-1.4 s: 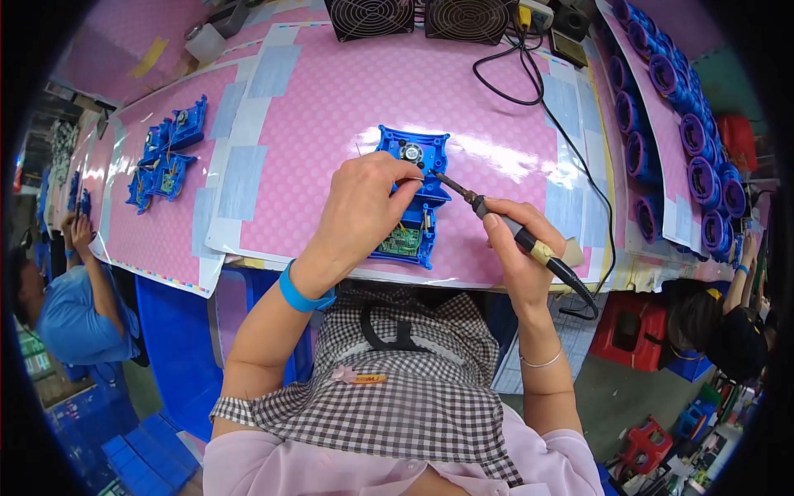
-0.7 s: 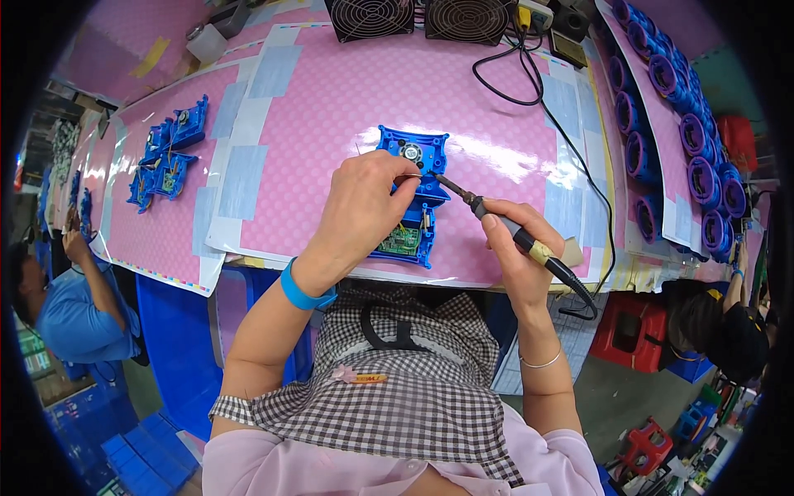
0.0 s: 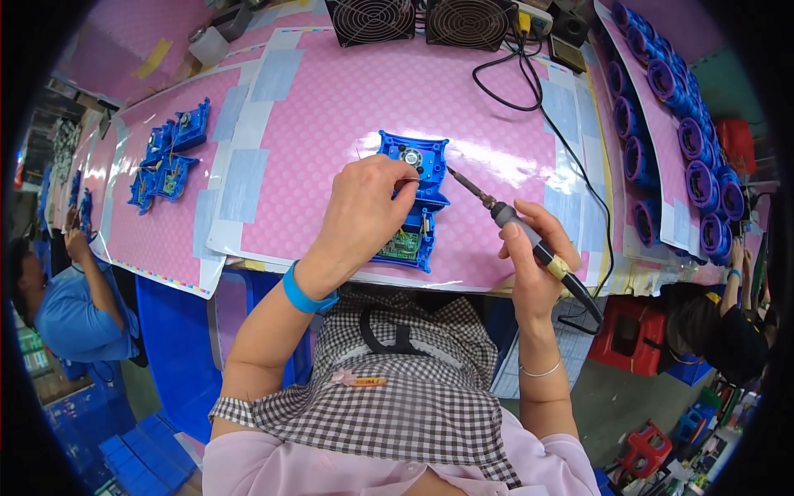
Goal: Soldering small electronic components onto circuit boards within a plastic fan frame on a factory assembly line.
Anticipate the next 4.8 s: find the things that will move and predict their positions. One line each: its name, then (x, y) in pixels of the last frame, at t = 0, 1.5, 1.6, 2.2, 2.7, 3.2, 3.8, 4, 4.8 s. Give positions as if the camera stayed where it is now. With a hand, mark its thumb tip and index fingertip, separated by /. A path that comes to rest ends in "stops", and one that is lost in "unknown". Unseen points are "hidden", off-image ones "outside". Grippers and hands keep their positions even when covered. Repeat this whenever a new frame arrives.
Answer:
soldering iron: (515, 224) (516, 215) (518, 214) (620, 226) (730, 209) (729, 204) (591, 228) (528, 192) (545, 119)
blue shell half with speaker: (413, 162) (413, 162) (413, 162) (413, 162) (297, 127) (184, 122) stops
blue shell half with speaker: hidden hidden hidden hidden hidden (727, 184) (529, 151) (438, 180) (474, 118)
blue shell half with circuit board: hidden hidden hidden hidden hidden (715, 188) (533, 193) (449, 222) (429, 211)
left hand: (411, 185)/(410, 176) (393, 182)/(393, 171) (393, 182)/(393, 172) (394, 185)/(383, 179) (280, 161)/(274, 148) (182, 146)/(177, 138) (417, 228)/(396, 223) (419, 239)/(396, 235) (411, 213)/(379, 224)
right hand: (503, 230)/(509, 211) (508, 221)/(510, 201) (513, 221)/(516, 201) (622, 242)/(612, 233) (727, 195)/(743, 195) (728, 199)/(736, 196) (569, 181)/(589, 167) (492, 198)/(501, 176) (502, 126)/(522, 115)

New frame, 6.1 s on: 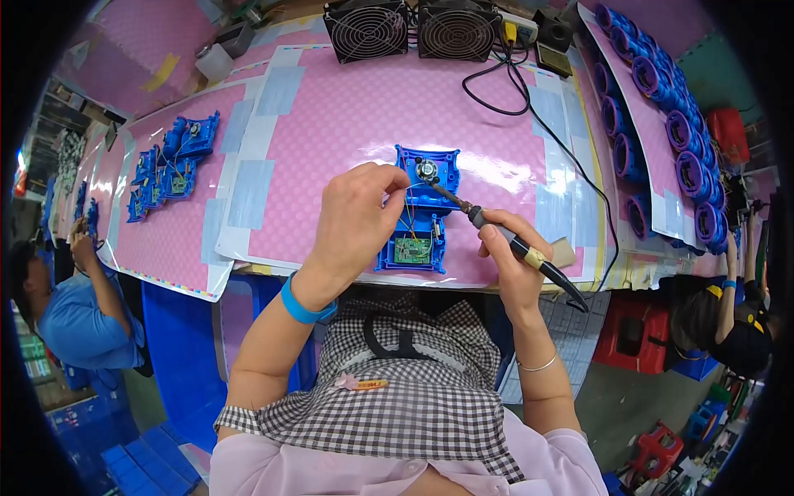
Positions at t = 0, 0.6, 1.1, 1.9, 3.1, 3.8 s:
soldering iron: (499, 231) (495, 231) (514, 228) (512, 228) (513, 233) (519, 233)
left hand: (401, 188)/(404, 179) (403, 186)/(406, 176) (427, 187)/(429, 179) (422, 186)/(413, 182) (428, 196)/(428, 187) (426, 197)/(427, 189)
right hand: (484, 230)/(484, 212) (480, 230)/(481, 214) (503, 222)/(501, 209) (500, 223)/(498, 210) (501, 228)/(501, 215) (509, 229)/(508, 215)

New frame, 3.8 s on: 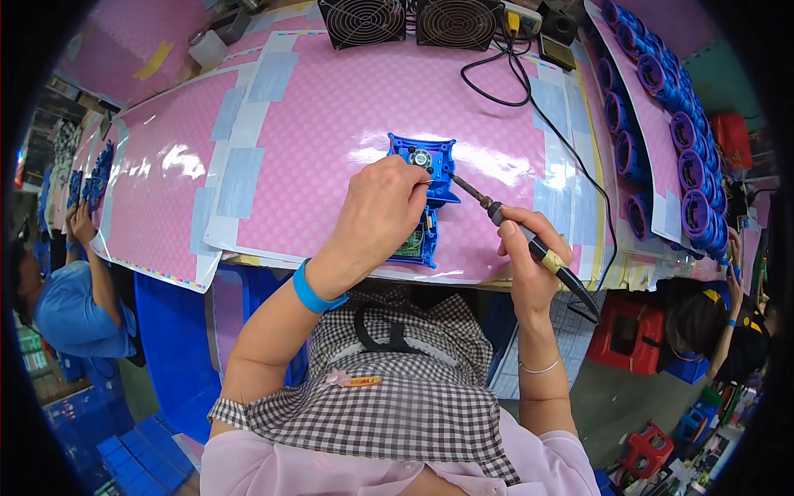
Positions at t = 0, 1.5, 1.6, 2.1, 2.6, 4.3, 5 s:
soldering iron: (515, 228) (514, 228) (515, 228) (508, 227) (518, 227) (492, 223) (697, 279)
left hand: (420, 188)/(421, 180) (420, 187)/(422, 183) (421, 186)/(423, 182) (420, 187)/(422, 183) (418, 186)/(421, 179) (402, 180)/(401, 171) (390, 173)/(388, 163)
right hand: (505, 224)/(504, 209) (506, 225)/(506, 209) (507, 225)/(506, 211) (496, 220)/(495, 206) (506, 224)/(508, 211) (478, 219)/(475, 204) (705, 248)/(715, 248)

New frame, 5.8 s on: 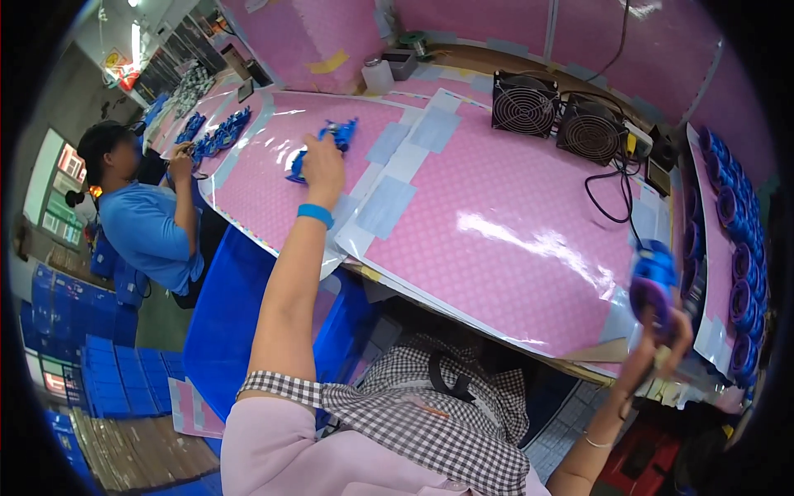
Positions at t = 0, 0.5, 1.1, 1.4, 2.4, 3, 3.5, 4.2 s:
soldering iron: (655, 360) (623, 258) (586, 298) (602, 311) (589, 314) (589, 312) (589, 312) (596, 314)
blue shell half with circuit board: (301, 167) (321, 158) stops
blue shell half with speaker: (656, 278) (568, 249) (546, 247) stops
blue shell half with circuit board: (645, 301) (533, 292) stops
left hand: (336, 144)/(330, 146) (518, 277)/(495, 269) (491, 281)/(470, 273) (492, 234)/(513, 227) (525, 254)/(530, 247) (536, 256)/(545, 247) (540, 257)/(547, 248) (512, 251)/(501, 253)
right hand: (653, 310)/(671, 310) (595, 250)/(616, 244) (565, 292)/(571, 289) (603, 315)/(597, 296) (580, 310)/(586, 299) (583, 306)/(584, 296) (582, 306)/(583, 295) (588, 307)/(590, 296)

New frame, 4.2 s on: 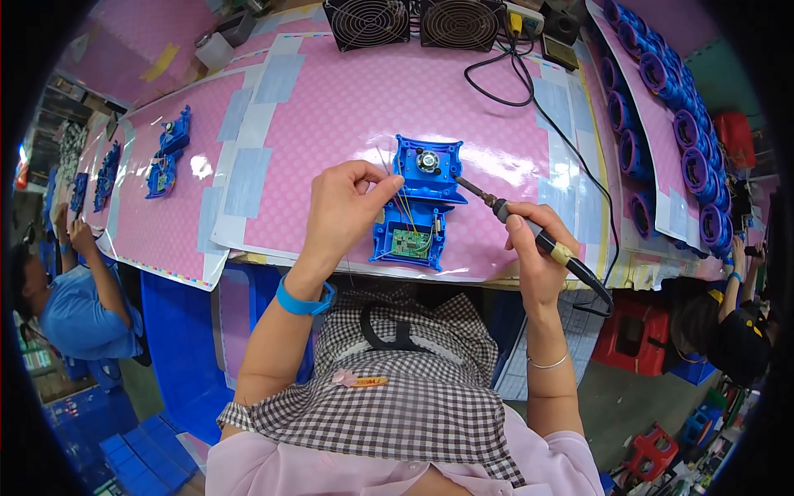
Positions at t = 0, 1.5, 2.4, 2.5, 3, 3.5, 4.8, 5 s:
left hand: (396, 181)/(386, 187) (427, 184)/(427, 176) (425, 183)/(425, 180) (425, 183)/(425, 180) (425, 183)/(424, 181) (426, 183)/(425, 175) (388, 174)/(376, 162) (386, 177)/(376, 175)

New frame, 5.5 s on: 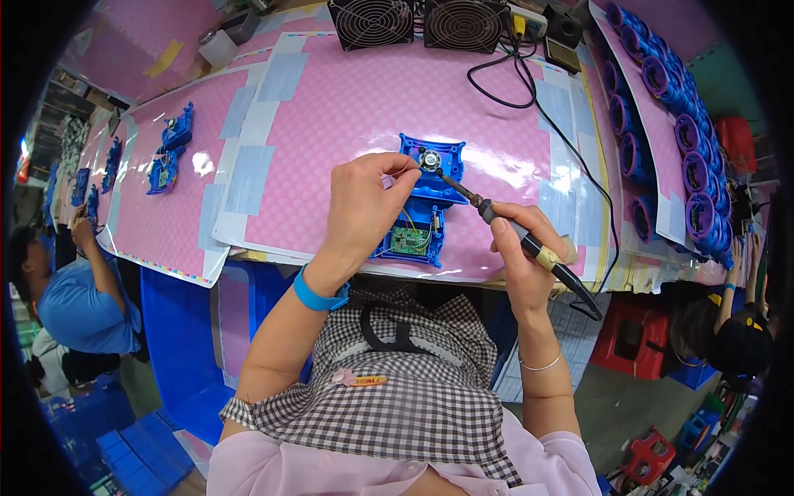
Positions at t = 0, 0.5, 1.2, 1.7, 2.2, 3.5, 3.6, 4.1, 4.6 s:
soldering iron: (509, 227) (499, 219) (526, 217) (649, 272) hidden (494, 183) (494, 205) (511, 222) (507, 226)
blue shell half with speaker: (431, 164) (431, 164) (431, 164) (431, 164) (397, 131) (203, 123) stops
blue shell half with circuit board: (412, 234) (412, 234) (412, 234) (412, 234) (331, 178) (198, 169) stops
blue shell half with speaker: hidden hidden hidden (724, 221) hidden (445, 150) (435, 163) stops
blue shell half with circuit board: hidden hidden hidden (717, 233) hidden (417, 232) stops
left hand: (413, 173)/(411, 163) (417, 176)/(414, 167) (416, 176)/(413, 167) (390, 168)/(380, 145) (379, 170)/(369, 165) (398, 231)/(371, 242) (390, 220)/(367, 221) (393, 179)/(404, 162) (403, 181)/(405, 170)
right hand: (494, 223)/(496, 207) (484, 214)/(486, 199) (517, 216)/(518, 200) (650, 234)/(650, 220) (711, 246)/(720, 244) (479, 192)/(479, 189) (480, 205)/(482, 206) (500, 219)/(497, 205) (495, 222)/(497, 208)

